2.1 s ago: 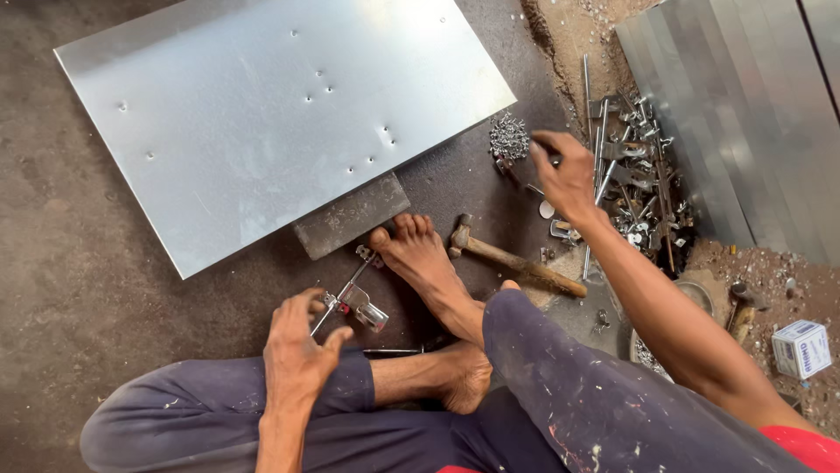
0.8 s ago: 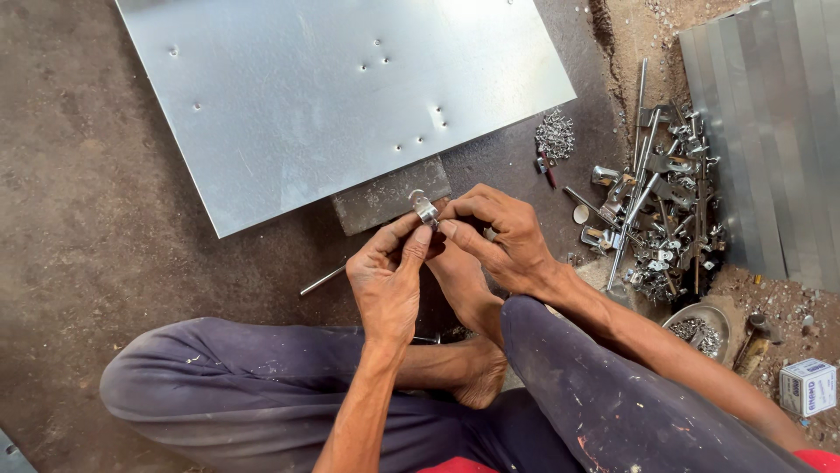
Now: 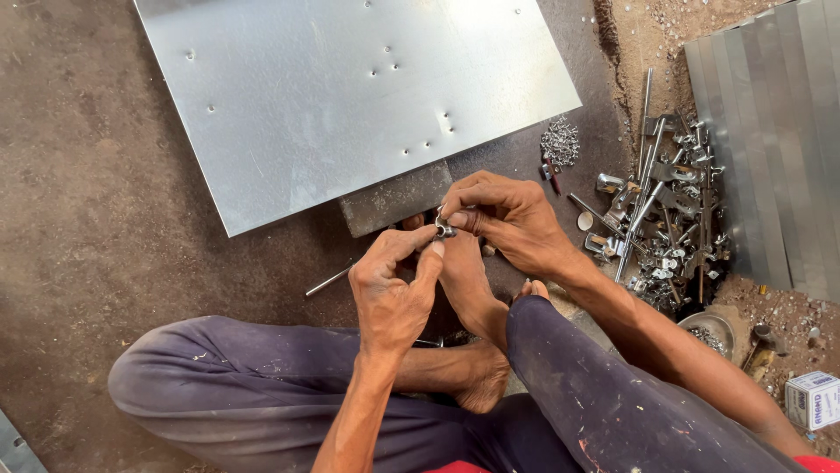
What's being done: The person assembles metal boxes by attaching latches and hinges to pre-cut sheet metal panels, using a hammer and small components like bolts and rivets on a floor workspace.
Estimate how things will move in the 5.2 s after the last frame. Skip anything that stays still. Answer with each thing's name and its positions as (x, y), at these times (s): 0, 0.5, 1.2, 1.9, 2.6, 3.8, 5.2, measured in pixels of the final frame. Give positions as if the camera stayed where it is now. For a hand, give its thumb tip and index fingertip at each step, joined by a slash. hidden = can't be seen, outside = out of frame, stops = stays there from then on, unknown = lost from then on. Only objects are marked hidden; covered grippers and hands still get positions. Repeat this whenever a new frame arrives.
shallow sheet metal box lid: (354, 87) (354, 87) (357, 69) (351, 99) (280, 27) (284, 86) (286, 88)
wooden-handled hammer: (491, 250) (491, 250) (491, 250) (491, 250) (491, 250) (491, 250) (554, 107)
rectangular steel anvil block: (395, 197) (395, 197) (395, 197) (386, 172) (378, 152) hidden (402, 186)
small U-shaped metal bolt guide: (442, 229) (423, 144) (425, 147) hidden hidden hidden hidden
left hand: (435, 244)/(438, 226) (403, 143)/(404, 137) (258, 220)/(247, 199) (408, 167)/(425, 183) (269, 67)/(293, 71) (369, 201)/(361, 192) (359, 196)/(309, 165)
right hand: (453, 219)/(444, 211) (435, 138)/(438, 131) (404, 189)/(405, 149) (429, 162)/(422, 169) (364, 176)/(397, 133) (485, 160)/(489, 175) (417, 238)/(416, 216)

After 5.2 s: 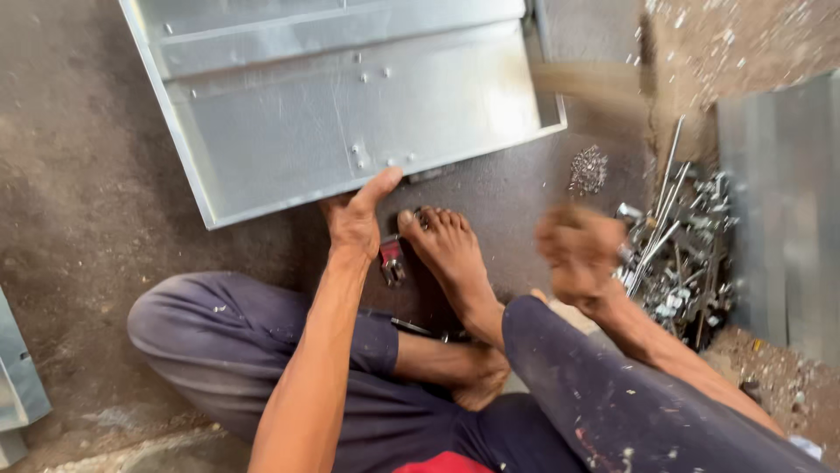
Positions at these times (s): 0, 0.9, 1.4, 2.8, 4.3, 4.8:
shallow sheet metal box lid: (348, 72) (389, 76) (410, 60) (432, 67) (432, 13) (432, 13)
wooden-handled hammer: (593, 125) (552, 32) (549, 177) (595, 231) (559, 195) (559, 195)
left hand: (396, 182)/(353, 147) (395, 161)/(395, 172) (417, 187)/(390, 158) (428, 200)/(409, 194) (507, 214)/(500, 207) (512, 208)/(502, 190)
right hand: (442, 231)/(443, 212) (500, 129)/(523, 129) (525, 241)/(528, 246) (427, 247)/(424, 228) (617, 174)/(618, 162) (535, 215)/(529, 199)

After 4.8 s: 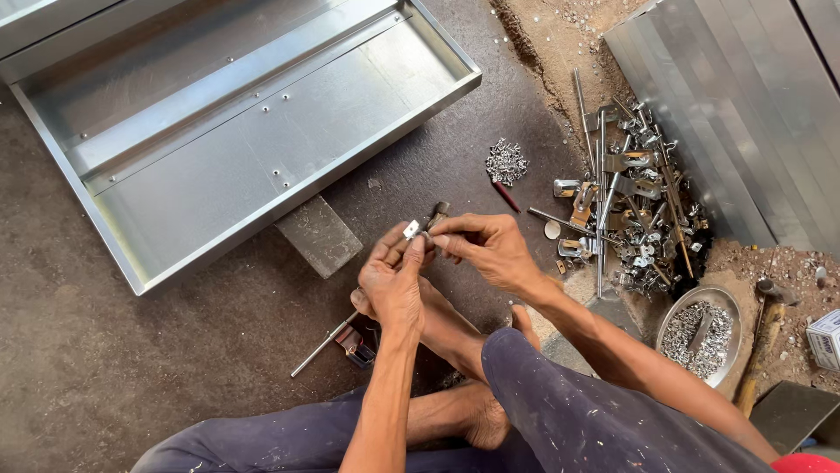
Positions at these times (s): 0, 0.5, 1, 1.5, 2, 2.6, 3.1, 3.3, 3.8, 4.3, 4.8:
shallow sheet metal box lid: (247, 105) (247, 105) (247, 105) (247, 105) (227, 88) (217, 73) (314, 164) (291, 151) (275, 109) (270, 175) (269, 177)
wooden-handled hammer: (445, 223) (445, 223) (445, 223) (445, 223) (445, 223) (445, 223) hidden hidden hidden hidden (483, 261)
small U-shaped metal bolt guide: hidden hidden hidden hidden (252, 45) (228, 16) hidden hidden hidden hidden hidden
small metal padlock staple plate: (413, 230) (416, 239) (420, 249) (415, 255) (280, 144) (188, 85) hidden hidden hidden hidden hidden
left hand: (421, 241)/(409, 226) (419, 256)/(417, 246) (413, 260)/(412, 249) (355, 244)/(336, 223) (158, 108)/(133, 27) (157, 85)/outside (328, 233)/(319, 212) (347, 285)/(339, 287) (265, 205)/(272, 206) (338, 281)/(321, 269) (327, 284)/(284, 262)
right hand: (442, 242)/(432, 227) (436, 250)/(427, 240) (442, 247)/(434, 238) (431, 252)/(420, 237) (311, 158)/(306, 128) (212, 93)/(214, 67) (384, 190)/(352, 204) (336, 203)/(339, 208) (323, 169)/(331, 168) (397, 215)/(407, 210) (531, 292)/(525, 277)

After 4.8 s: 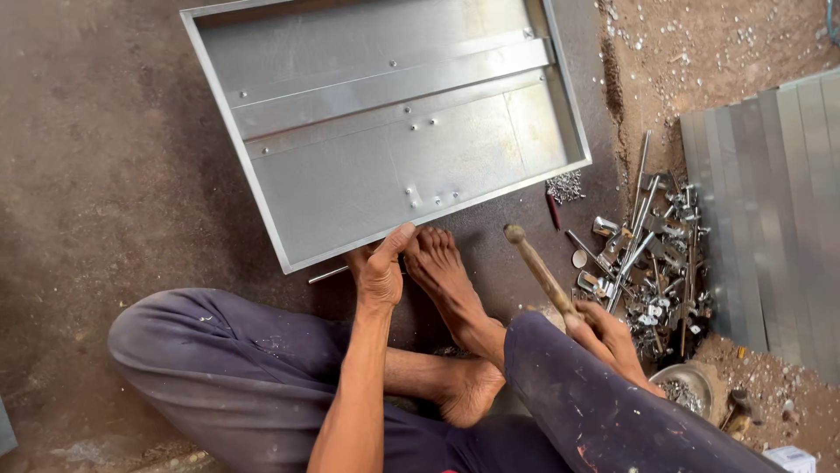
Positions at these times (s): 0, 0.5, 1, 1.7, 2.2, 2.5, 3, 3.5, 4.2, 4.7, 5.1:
shallow sheet metal box lid: (394, 118) (403, 111) (412, 114) (406, 104) (440, 64) (439, 93) (438, 102) (425, 94) (429, 110) (436, 103) (516, 2)
wooden-handled hammer: (541, 273) (464, 217) (669, 306) (531, 255) (541, 232) (541, 232) (541, 232) (505, 230) (537, 217) (545, 261) (511, 212)
rectangular steel anvil block: hidden hidden hidden hidden (458, 195) (460, 204) (465, 230) stops
left hand: (409, 230)/(375, 196) (413, 225)/(373, 192) (412, 228)/(373, 196) (403, 214)/(383, 193) (382, 114)/(383, 116) (404, 185)/(406, 190) (310, 144)/(292, 171) (364, 181)/(312, 173) (368, 185)/(317, 171) (361, 175)/(303, 159) (405, 86)/(378, 50)
right hand: (571, 319)/(565, 306) (508, 265)/(515, 283) (530, 281)/(533, 286) (551, 291)/(571, 292) (377, 187)/(373, 137) (458, 207)/(463, 183) (532, 264)/(560, 235) (536, 280)/(531, 279) (542, 267)/(538, 281) (556, 298)/(561, 306) (513, 260)/(516, 246)

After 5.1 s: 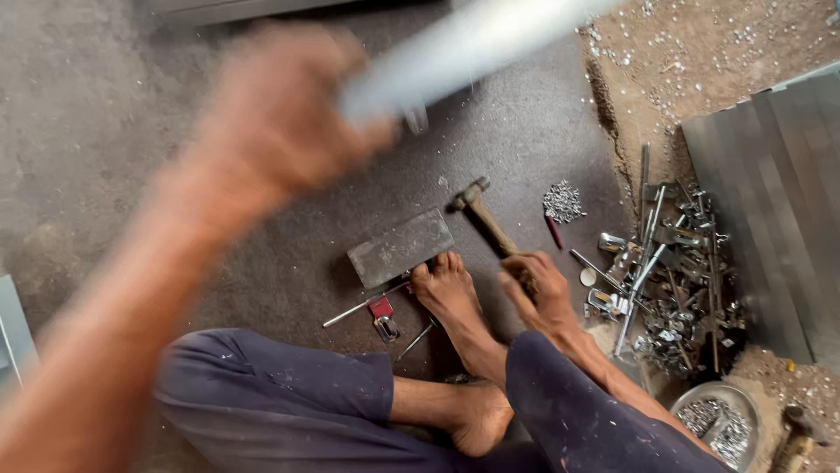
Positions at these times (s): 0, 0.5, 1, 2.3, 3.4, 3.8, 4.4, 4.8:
shallow sheet metal box lid: (466, 50) (428, 158) (446, 150) (404, 176) stops
wooden-handled hammer: (492, 234) hidden hidden (553, 297) stops
small U-shaped metal bolt guide: (415, 118) (316, 163) (329, 151) (334, 198) (334, 198) hidden hidden hidden
small metal padlock staple plate: hidden (344, 183) (359, 172) (353, 230) (353, 230) hidden hidden hidden
sliding latch bolt with hasp: (377, 304) (377, 304) (357, 342) (454, 181) (393, 150) (353, 141) stops
left hand: (361, 140)/(337, 114) (344, 285)/(357, 288) (416, 329)/(415, 314) (453, 233)/(450, 217) (445, 172)/(446, 169) (391, 175)/(390, 168) (394, 176)/(387, 174) (394, 177)/(391, 163)
right hand: (503, 279)/(506, 265) (540, 267)/(502, 233) (542, 225)/(522, 232) (576, 200)/(578, 198) (563, 165)/(560, 170) (512, 157)/(505, 151) (395, 167)/(394, 165) (397, 145)/(400, 143)

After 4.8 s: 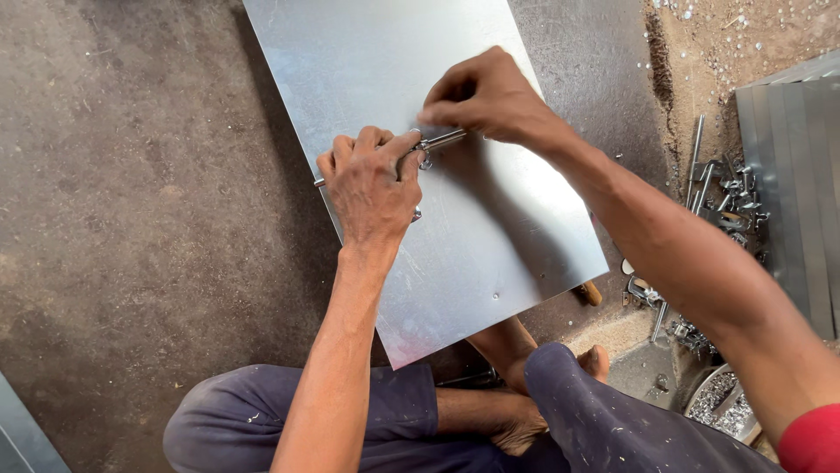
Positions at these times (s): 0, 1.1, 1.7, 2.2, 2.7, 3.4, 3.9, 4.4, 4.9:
shallow sheet metal box lid: (420, 145) (420, 145) (420, 145) (420, 145) (420, 145) (420, 145) (458, 148) (751, 93) (463, 163)
sliding latch bolt with hasp: (396, 155) (394, 159) (388, 160) (387, 157) (385, 157) (393, 161) (446, 131) (501, 202) (554, 270)
left hand: (422, 155)/(418, 136) (418, 155)/(418, 142) (418, 160)/(416, 145) (416, 152)/(414, 143) (417, 150)/(415, 140) (387, 156)/(365, 125) (463, 297)/(402, 165) (690, 306)/outside (440, 289)/(452, 276)
right hand: (427, 112)/(429, 104) (425, 170)/(425, 156) (434, 164)/(429, 157) (433, 152)/(430, 160) (430, 151)/(429, 159) (428, 160)/(425, 131) (493, 132)/(483, 100) outside (556, 244)/(498, 209)

